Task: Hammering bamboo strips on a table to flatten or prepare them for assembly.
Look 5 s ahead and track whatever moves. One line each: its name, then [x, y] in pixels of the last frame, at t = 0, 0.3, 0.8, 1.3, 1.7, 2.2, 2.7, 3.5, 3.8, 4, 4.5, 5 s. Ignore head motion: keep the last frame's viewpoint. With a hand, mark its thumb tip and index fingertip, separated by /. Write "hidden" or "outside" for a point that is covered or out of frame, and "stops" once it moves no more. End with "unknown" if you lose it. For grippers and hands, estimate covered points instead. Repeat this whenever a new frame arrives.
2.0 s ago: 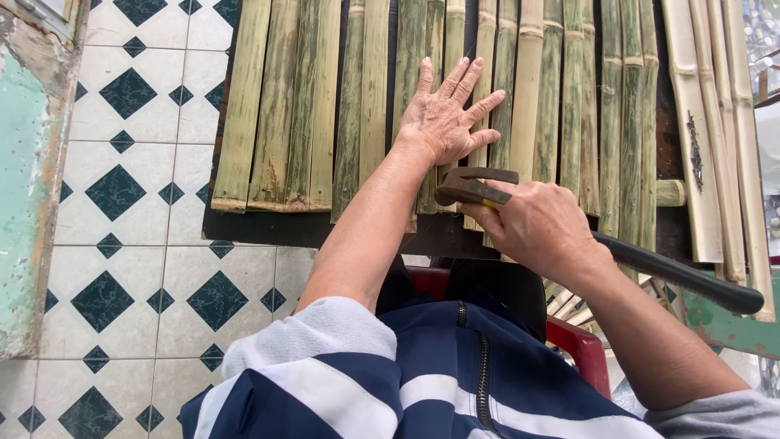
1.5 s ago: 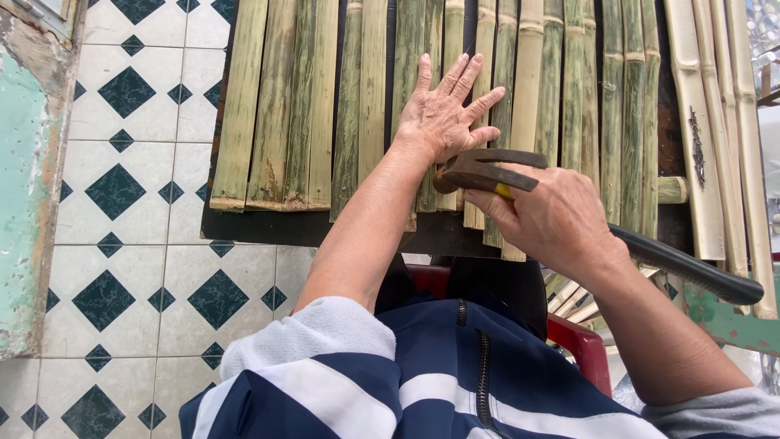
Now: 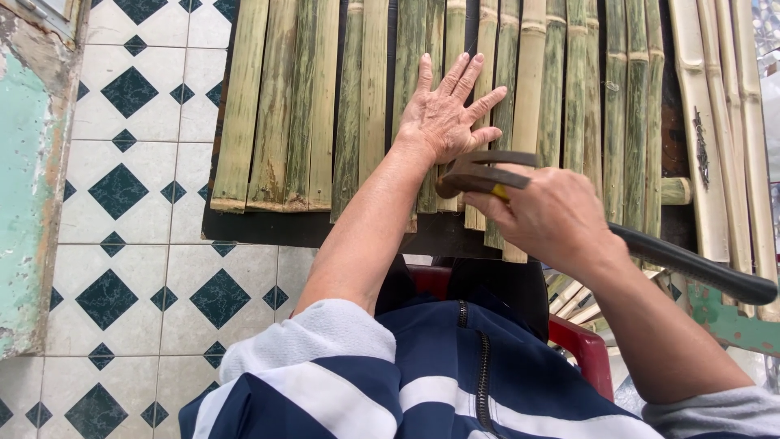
claw hammer with yellow and black handle: [591, 227] [591, 227] [589, 229] [585, 225] [592, 206] [598, 213] [597, 211] [596, 209] [605, 200] [604, 203] [603, 204] [598, 209]
left hand: [501, 130]/[505, 86] [500, 130]/[505, 86] [501, 130]/[504, 84] [502, 119]/[508, 64] stops
right hand: [467, 199]/[485, 184] [467, 198]/[477, 182] [466, 200]/[471, 181] [478, 199]/[465, 176] [471, 180]/[470, 159] [460, 196]/[458, 168] [458, 194]/[455, 170] [451, 194]/[452, 172] [459, 181]/[463, 159] [457, 186]/[457, 164] [457, 185]/[452, 169] [453, 193]/[451, 169]

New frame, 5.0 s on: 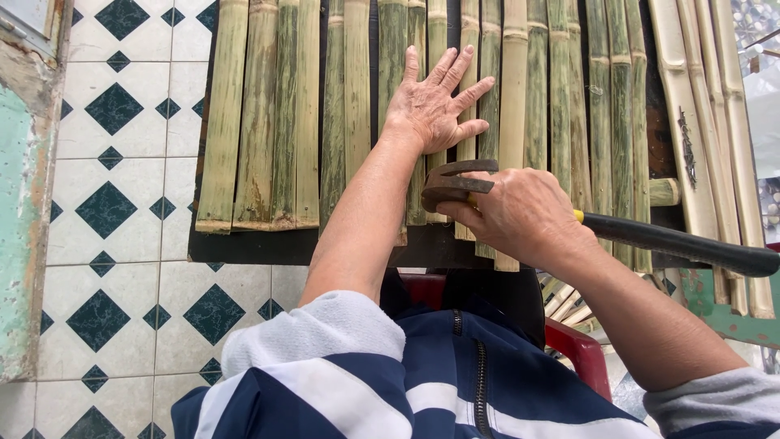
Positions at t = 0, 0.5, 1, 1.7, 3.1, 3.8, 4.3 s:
claw hammer with yellow and black handle: [585, 219] [586, 217] [589, 215] [589, 213] [591, 212] [585, 210] [594, 207]
left hand: [488, 124]/[493, 76] [488, 124]/[493, 75] [489, 123]/[494, 75] [488, 123]/[493, 76] [457, 166]/[481, 135] [457, 168]/[480, 136] [442, 158]/[478, 134]
right hand: [440, 207]/[437, 182] [441, 206]/[440, 186] [445, 201]/[443, 181] [446, 201]/[443, 177] [441, 213]/[447, 186] [435, 216]/[450, 186] [440, 204]/[455, 174]

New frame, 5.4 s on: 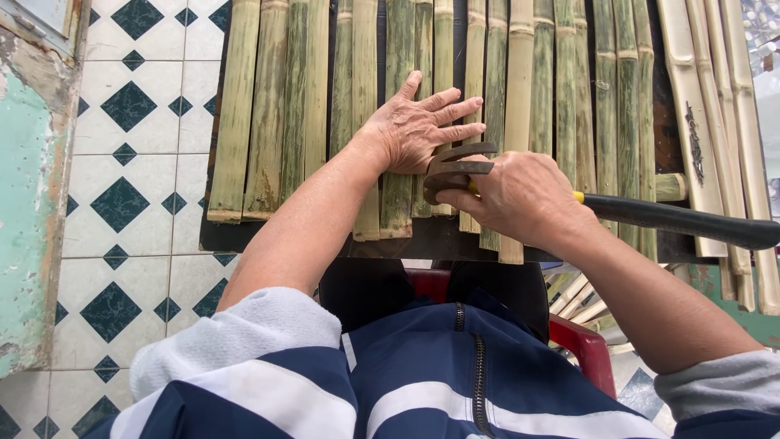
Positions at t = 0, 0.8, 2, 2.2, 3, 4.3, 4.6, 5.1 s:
claw hammer with yellow and black handle: [585, 200] [586, 198] [586, 200] [587, 198] [588, 197] [588, 194] [590, 183] [592, 177]

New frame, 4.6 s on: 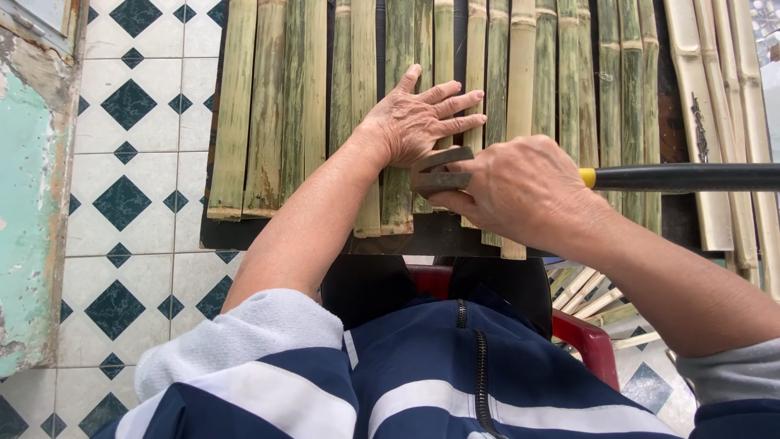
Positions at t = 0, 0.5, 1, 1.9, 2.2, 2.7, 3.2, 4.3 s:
right hand: [430, 202]/[473, 186] [429, 196]/[466, 177] [434, 199]/[458, 176] [431, 190]/[457, 169] [433, 197]/[447, 176] [432, 196]/[459, 171] [430, 187]/[459, 168] [434, 193]/[461, 175]

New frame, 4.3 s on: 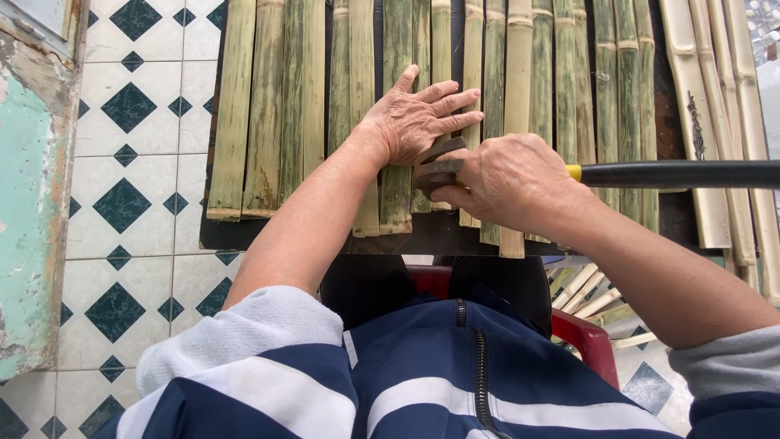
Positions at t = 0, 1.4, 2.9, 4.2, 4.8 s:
claw hammer with yellow and black handle: [581, 173] [594, 200] [318, 239] [337, 246] [339, 250]
left hand: [465, 155]/[482, 113] [465, 155]/[484, 111] [425, 210]/[397, 183] [439, 205]/[392, 215] [436, 209]/[402, 208]
right hand: [432, 191]/[459, 173] [460, 180]/[470, 173] [397, 138]/[399, 88] [395, 133]/[399, 87] [395, 132]/[399, 87]

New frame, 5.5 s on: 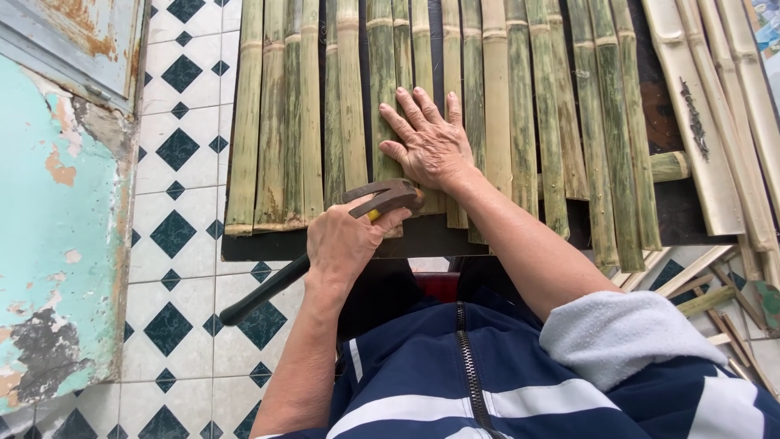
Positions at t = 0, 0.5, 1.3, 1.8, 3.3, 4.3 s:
claw hammer with yellow and black handle: [319, 254] [326, 256] [324, 251] [322, 245] [330, 192] [532, 222]
left hand: [410, 210]/[378, 221] [407, 206]/[389, 211] [405, 208]/[380, 197] [399, 203]/[375, 206] [366, 157]/[367, 167] [426, 217]/[425, 163]
right hand: [379, 146]/[382, 106] [380, 145]/[382, 105] [379, 135]/[385, 100] [379, 134]/[386, 98] [416, 111]/[414, 87] [489, 196]/[481, 196]

